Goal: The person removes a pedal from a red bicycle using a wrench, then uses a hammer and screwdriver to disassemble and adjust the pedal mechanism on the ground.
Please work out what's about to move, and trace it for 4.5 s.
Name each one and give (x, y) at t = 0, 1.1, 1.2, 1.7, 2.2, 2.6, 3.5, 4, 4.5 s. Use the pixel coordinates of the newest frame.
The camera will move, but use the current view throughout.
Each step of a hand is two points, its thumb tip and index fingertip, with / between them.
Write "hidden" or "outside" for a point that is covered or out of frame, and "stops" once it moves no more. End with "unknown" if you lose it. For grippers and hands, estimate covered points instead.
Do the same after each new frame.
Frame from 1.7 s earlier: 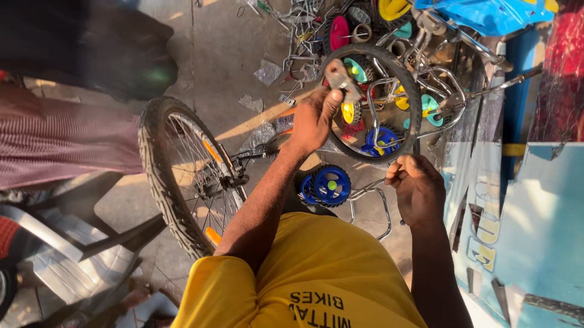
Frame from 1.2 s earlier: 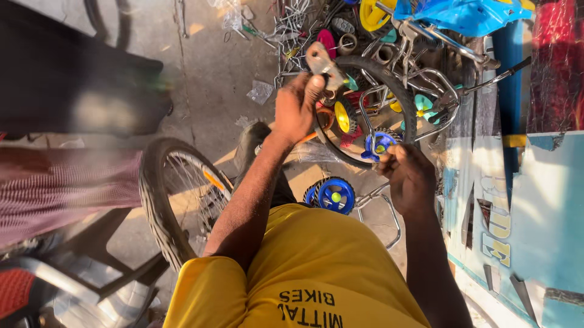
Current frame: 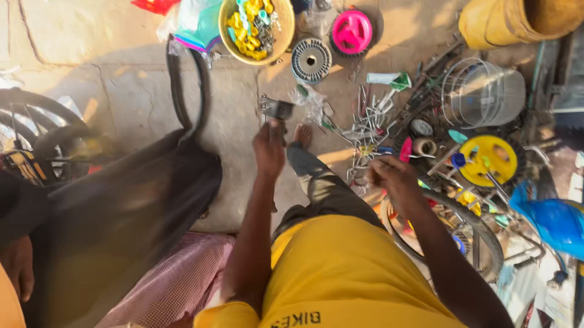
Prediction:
black bicycle kickstand with metal bracket: (276, 118) (257, 71) (256, 71) (257, 74) (256, 53) (379, 64) (447, 225) (446, 166) (439, 162)
wooden-handled lump hammer: hidden hidden hidden (286, 74) (291, 100) (355, 138) (396, 270) (389, 213) (395, 209)
left hand: (273, 113)/(283, 121) (248, 58)/(257, 66) (249, 60)/(257, 68) (250, 59)/(258, 66) (261, 34)/(268, 46) (372, 72)/(376, 75) (446, 229)/(444, 226) (445, 175)/(443, 175) (435, 172)/(430, 172)
right hand: (378, 156)/(371, 163) (271, 76)/(280, 73) (270, 72)/(279, 69) (278, 79)/(282, 81) (284, 112)/(283, 117) (345, 130)/(337, 131) (394, 254)/(388, 253) (382, 201)/(377, 204) (384, 201)/(385, 202)

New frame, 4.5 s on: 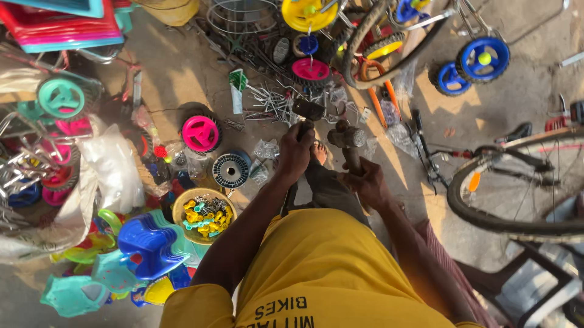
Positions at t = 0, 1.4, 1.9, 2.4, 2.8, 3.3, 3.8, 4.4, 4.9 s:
black bicycle kickstand with metal bracket: (304, 126) (255, 129) (249, 133) (257, 150) (308, 111) (438, 124) (567, 99) outside outside
wooden-handled lump hammer: (352, 162) (257, 138) (250, 138) (256, 148) (296, 129) (415, 126) (542, 92) outside outside
steel claw hammer: hidden (236, 61) (215, 61) (304, 141) (361, 164) (499, 189) outside outside outside
left hand: (314, 133)/(314, 131) (258, 131)/(260, 131) (249, 130)/(251, 132) (261, 140)/(262, 140) (308, 122)/(306, 122) (416, 135)/(429, 127) (553, 106)/(541, 93) outside outside
right hand: (343, 178)/(346, 171) (241, 75)/(243, 70) (217, 72)/(221, 74) (306, 151)/(313, 149) (344, 167)/(345, 172) (486, 179)/(481, 180) outside outside outside

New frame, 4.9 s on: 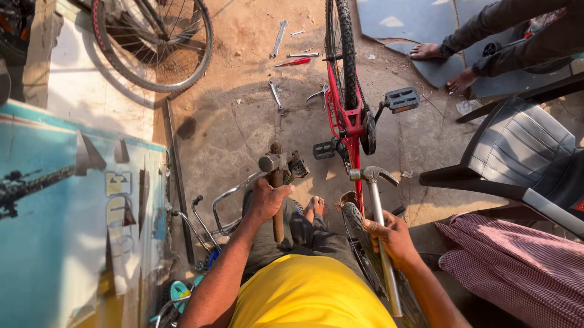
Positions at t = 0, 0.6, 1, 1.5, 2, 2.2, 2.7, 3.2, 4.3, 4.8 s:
black bicycle kickstand with metal bracket: (294, 171) (234, 85) (200, 51) (204, 8) (224, 24) (241, 34) (248, 42) (251, 48) (268, 50) (258, 35)
wooden-handled lump hammer: (276, 193) (194, 57) (158, 8) outside outside outside (255, 10) (256, 19) stops
steel claw hammer: (380, 228) (316, 112) (304, 74) (295, 31) (301, 45) stops
left hand: (291, 188)/(285, 188) (235, 96)/(232, 93) (201, 58)/(195, 63) (203, 13)/(193, 19) (253, 18)/(244, 22) (262, 29)/(258, 31) (265, 41)/(259, 41) (264, 52)/(263, 47) (267, 57)/(265, 50) (264, 34)/(261, 31)
right hand: (363, 224)/(367, 225) (301, 112)/(309, 114) (288, 69)/(296, 74) (282, 26)/(289, 33) (297, 45)/(302, 45) (303, 44)/(305, 41) (302, 46)/(308, 43) (304, 39)/(308, 38) (306, 50)/(310, 46) (302, 47)/(306, 49)

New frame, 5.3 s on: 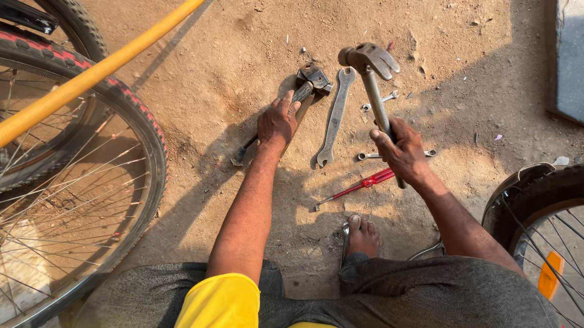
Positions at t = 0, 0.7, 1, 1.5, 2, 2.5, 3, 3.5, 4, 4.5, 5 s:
black bicycle kickstand with metal bracket: (285, 111) (284, 113) (282, 112) (288, 120) (286, 117) (286, 119) (314, 125) (286, 130) (259, 152) (259, 145) (222, 172)
steel claw hammer: (379, 109) (353, 95) (400, 115) (378, 109) (350, 108) (351, 111) (377, 127) stops
left hand: (299, 104)/(291, 92) (297, 106)/(290, 92) (298, 105)/(291, 91) (300, 114)/(292, 100) (298, 114)/(290, 95) (295, 115)/(289, 95) (332, 126)/(327, 109) (311, 133)/(298, 124) (274, 160)/(248, 143) (270, 161)/(252, 130) (250, 173)/(251, 146)
right hand: (374, 134)/(379, 128) (358, 114)/(361, 91) (384, 128)/(397, 108) (379, 127)/(384, 107) (358, 124)/(360, 105) (360, 124)/(363, 106) (405, 102)/(390, 98) (359, 49)/(328, 44) (313, 39)/(285, 66) (286, 53)/(271, 78) (288, 100)/(271, 106)

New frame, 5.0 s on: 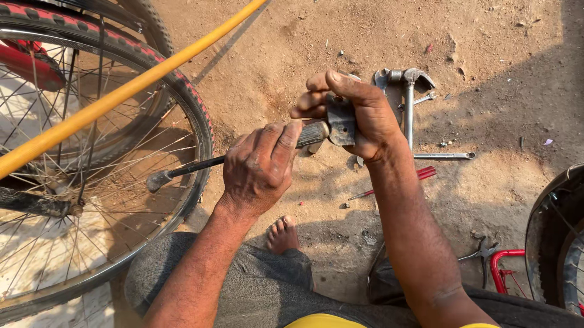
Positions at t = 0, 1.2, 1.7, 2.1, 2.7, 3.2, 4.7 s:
black bicycle kickstand with metal bracket: (269, 146) (281, 176) (285, 170) (333, 204) (257, 135) (237, 155) (234, 155)
left hand: (291, 151)/(295, 124) (310, 174)/(291, 146) (314, 168)/(295, 140) (334, 177)/(332, 177) (154, 85)/(180, 79) (120, 100)/(157, 124) (163, 95)/(196, 104)
right hand: (330, 83)/(314, 89) (328, 99)/(317, 91) (349, 92)/(335, 83) (306, 109)/(279, 112) (273, 134)/(281, 151) (246, 165)/(242, 154) (245, 169)/(244, 188)

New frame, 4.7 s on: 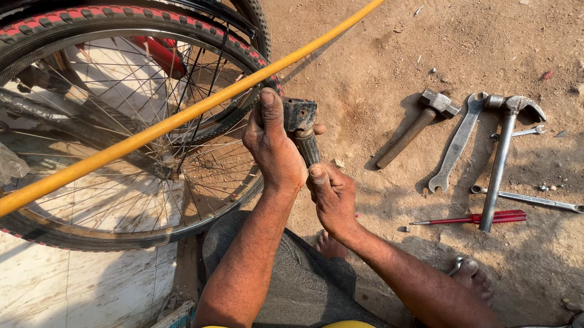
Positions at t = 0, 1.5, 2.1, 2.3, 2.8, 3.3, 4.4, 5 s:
black bicycle kickstand with metal bracket: (310, 157) (346, 225) (349, 269) (356, 267) (368, 272) (373, 277) (377, 264) (379, 264)
left hand: (266, 95)/(288, 105) (284, 203)/(302, 241) (273, 231)/(312, 275) (289, 229)/(318, 278) (307, 248)/(342, 263) (307, 231)/(343, 282) (313, 204)/(338, 219) (318, 206)/(337, 229)
right hand: (316, 171)/(311, 189) (431, 236)/(414, 222) (455, 282)/(419, 251) (453, 280)/(423, 251) (458, 278)/(427, 249) (464, 287)/(433, 256) (466, 288)/(437, 256) (466, 288)/(438, 255)

